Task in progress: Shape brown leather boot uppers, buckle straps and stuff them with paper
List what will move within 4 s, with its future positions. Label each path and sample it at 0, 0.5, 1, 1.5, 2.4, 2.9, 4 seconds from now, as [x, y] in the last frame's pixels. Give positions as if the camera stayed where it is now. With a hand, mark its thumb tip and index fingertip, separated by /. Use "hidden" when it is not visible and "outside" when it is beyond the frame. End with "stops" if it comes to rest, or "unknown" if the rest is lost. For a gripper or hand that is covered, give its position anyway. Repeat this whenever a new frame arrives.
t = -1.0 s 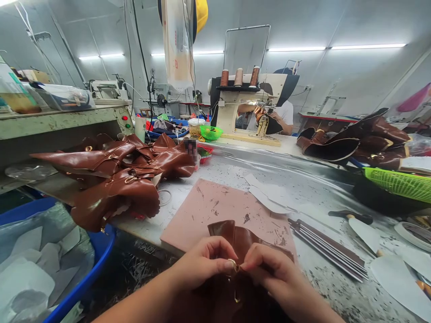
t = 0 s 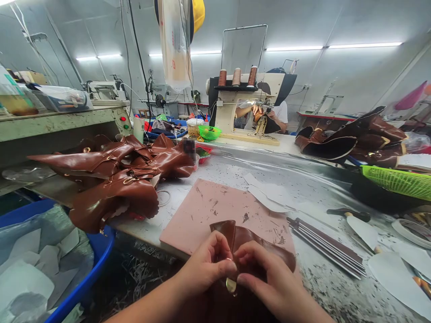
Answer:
left hand: [241, 275]/[228, 258] [233, 294]/[237, 297] [230, 298]/[241, 308] [232, 289]/[231, 281] [246, 289]/[240, 274] [235, 285]/[234, 265] [231, 305]/[220, 309]
right hand: [243, 276]/[236, 266] [245, 259]/[242, 260] [259, 277]/[242, 262] [250, 281]/[241, 273] [246, 277]/[243, 271] [246, 274]/[239, 273] [237, 270]/[233, 269]

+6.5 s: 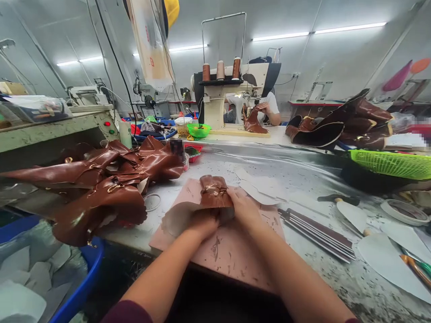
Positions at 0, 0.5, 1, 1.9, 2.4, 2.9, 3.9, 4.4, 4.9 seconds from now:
brown leather boot upper with gold buckle: [212, 199] [213, 204] [209, 240] [224, 233] [223, 236] [223, 236] [224, 243] [226, 244] [229, 244]
narrow brown leather strip: hidden hidden hidden [302, 218] [255, 253] [219, 282] [160, 263] [176, 270] [180, 270]
left hand: [221, 218]/[222, 209] [214, 231]/[217, 217] [142, 216]/[158, 204] [211, 243]/[219, 225] [217, 259]/[221, 251] [215, 286]/[213, 297] [139, 270]/[141, 263] [162, 286]/[179, 264] [179, 281]/[182, 266]
right hand: [236, 204]/[227, 192] [239, 203]/[233, 193] [244, 252]/[230, 249] [292, 211]/[293, 213] [261, 245]/[254, 238] [224, 292]/[219, 301] [185, 290]/[181, 286] [184, 267]/[191, 280] [189, 267]/[195, 280]

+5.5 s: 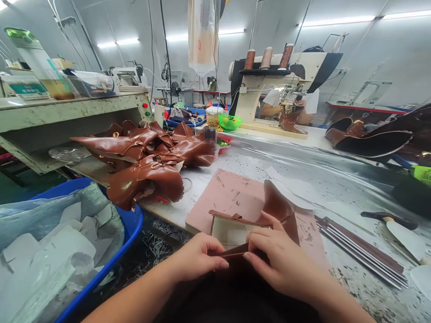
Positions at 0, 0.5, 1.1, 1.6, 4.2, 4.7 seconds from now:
brown leather boot upper with gold buckle: [263, 235] [264, 232] [265, 240] [269, 235] hidden [248, 193]
narrow brown leather strip: [236, 251] [245, 251] [255, 241] [272, 237] hidden hidden
left hand: [228, 266]/[224, 268] [247, 265]/[231, 266] [256, 260]/[251, 258] [276, 254]/[270, 251] unknown
right hand: [248, 253]/[255, 261] [254, 254]/[261, 265] [300, 238]/[306, 228] [283, 236]/[273, 221] [342, 238]/[344, 230] outside

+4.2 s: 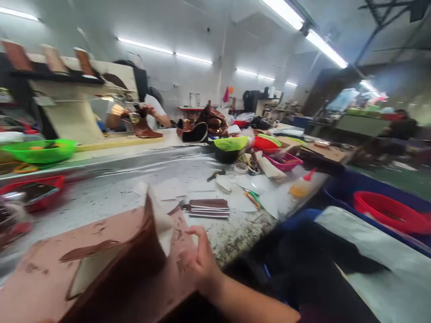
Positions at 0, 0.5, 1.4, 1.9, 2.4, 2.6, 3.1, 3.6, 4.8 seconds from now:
black boot lining with tan edge: [317, 269] [332, 290] outside hidden hidden hidden hidden hidden outside
right hand: [188, 246]/[190, 233] [328, 265]/[328, 264] [249, 304]/[254, 308] [259, 273]/[255, 271] [283, 231]/[247, 211] [245, 256]/[239, 247] [197, 249]/[198, 216] [233, 287]/[228, 291] [173, 273]/[173, 275]

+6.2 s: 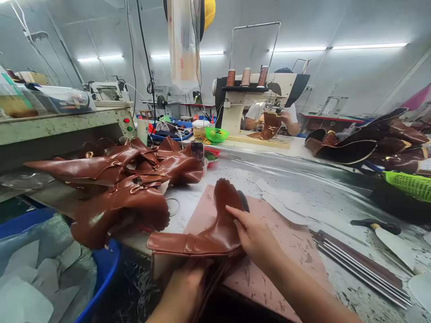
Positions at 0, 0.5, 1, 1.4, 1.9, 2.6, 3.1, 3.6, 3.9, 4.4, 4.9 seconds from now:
brown leather boot upper with gold buckle: [212, 235] [232, 259] hidden hidden hidden hidden hidden hidden hidden hidden hidden
black boot lining with tan edge: [242, 203] [210, 267] [317, 254] [335, 249] [312, 237] [309, 232] [317, 235] [317, 235] [328, 241] [338, 251] [343, 258]
left hand: [210, 269]/[214, 259] [200, 315]/[217, 311] [317, 256]/[310, 247] [329, 302]/[338, 322] [288, 268]/[310, 292] unknown
right hand: [237, 220]/[223, 207] [252, 216]/[244, 204] outside outside outside [344, 283]/[343, 296] [354, 282]/[355, 297] outside/[311, 272] outside/[327, 293] outside/[351, 268] outside/[401, 312]

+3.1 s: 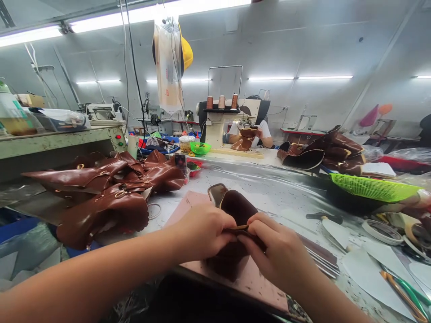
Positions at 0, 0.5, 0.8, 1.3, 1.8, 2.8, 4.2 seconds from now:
brown leather boot upper with gold buckle: [230, 238] [228, 243] [230, 244] [239, 249] [240, 249] [257, 269] [250, 269]
black boot lining with tan edge: [237, 211] [231, 208] [232, 209] [240, 216] [243, 220] [274, 243] [271, 239]
left hand: [230, 238]/[227, 243] [223, 236]/[226, 239] [229, 238]/[225, 236] [239, 245]/[243, 242] [234, 245]/[238, 244] [260, 275]/[257, 263] [253, 257]/[254, 254]
right hand: [247, 233]/[252, 245] [245, 250]/[224, 230] [251, 249]/[227, 238] [248, 250]/[250, 227] [253, 251]/[266, 245] [321, 296]/[326, 301] [292, 276]/[266, 255]

